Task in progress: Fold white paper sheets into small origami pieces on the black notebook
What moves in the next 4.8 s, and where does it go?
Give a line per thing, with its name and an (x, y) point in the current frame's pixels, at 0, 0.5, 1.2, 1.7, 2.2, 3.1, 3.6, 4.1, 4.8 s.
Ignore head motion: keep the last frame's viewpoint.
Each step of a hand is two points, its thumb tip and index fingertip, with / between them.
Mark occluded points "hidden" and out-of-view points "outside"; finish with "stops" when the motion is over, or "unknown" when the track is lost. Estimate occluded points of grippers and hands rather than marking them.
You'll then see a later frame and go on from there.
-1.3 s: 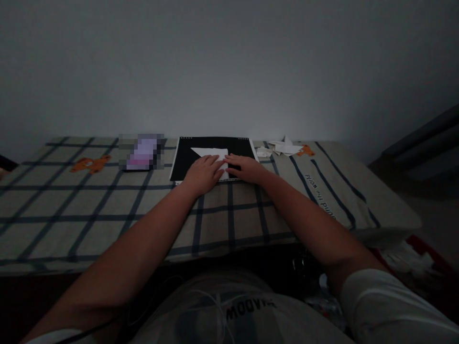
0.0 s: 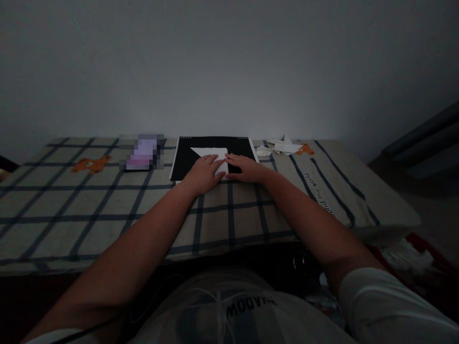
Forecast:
right hand: (225, 178)/(219, 160) (227, 175)/(220, 160) (227, 172)/(221, 161) (229, 168)/(224, 170) (230, 168)/(225, 170) (228, 171)/(222, 163) (232, 161)/(223, 155) (227, 161)/(222, 154) (226, 162)/(224, 147)

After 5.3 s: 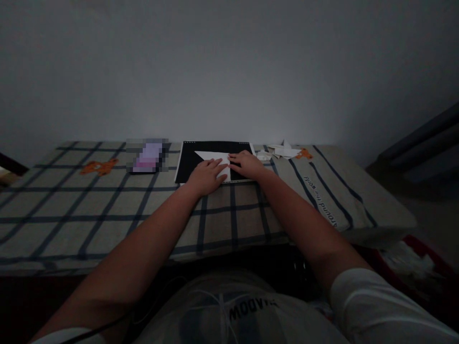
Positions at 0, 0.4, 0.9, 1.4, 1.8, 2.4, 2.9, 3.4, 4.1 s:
right hand: (228, 166)/(225, 161) (229, 167)/(226, 164) (229, 176)/(227, 170) (230, 174)/(228, 169) (230, 180)/(227, 170) (231, 179)/(227, 170) (229, 182)/(227, 169) (232, 168)/(227, 171) (231, 163)/(226, 158)

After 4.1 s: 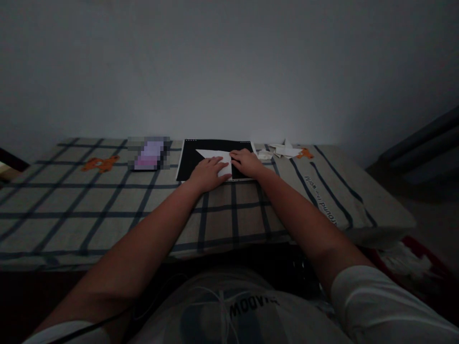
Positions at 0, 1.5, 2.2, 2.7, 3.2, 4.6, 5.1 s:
right hand: (232, 162)/(227, 157) (229, 174)/(225, 165) (230, 179)/(226, 164) (232, 162)/(227, 163) (232, 159)/(227, 157) (230, 176)/(226, 160) (229, 176)/(227, 158)

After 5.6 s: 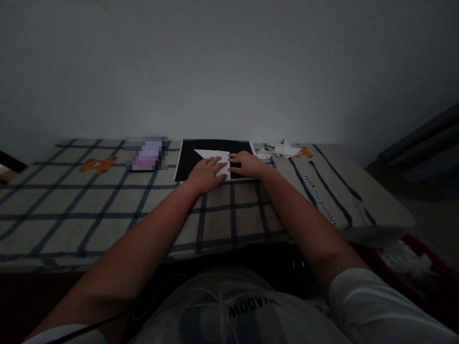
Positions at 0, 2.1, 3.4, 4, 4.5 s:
left hand: (226, 175)/(226, 163) (226, 175)/(226, 164) (226, 174)/(227, 163) (219, 170)/(216, 157) (215, 166)/(216, 161)

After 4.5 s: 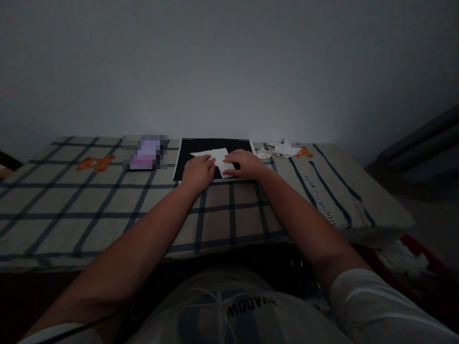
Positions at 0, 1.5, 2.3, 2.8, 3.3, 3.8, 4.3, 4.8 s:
left hand: (215, 165)/(215, 160) (218, 166)/(218, 158) (228, 179)/(230, 164) (220, 170)/(220, 161) stops
right hand: (224, 174)/(222, 163) (234, 169)/(237, 172) (239, 156)/(229, 150) (233, 162)/(227, 161) (231, 163)/(226, 163) (232, 164)/(231, 164) (231, 164)/(225, 161) (233, 165)/(229, 164)

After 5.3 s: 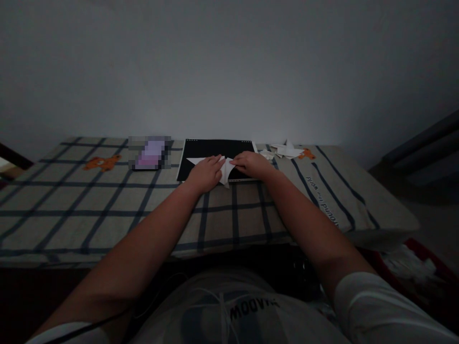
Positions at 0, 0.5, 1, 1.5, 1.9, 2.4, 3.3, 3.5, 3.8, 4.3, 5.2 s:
folded white paper sheet: (222, 166) (220, 162) (219, 163) (219, 162) (219, 162) (217, 160) (216, 158) (217, 157) (216, 156) stops

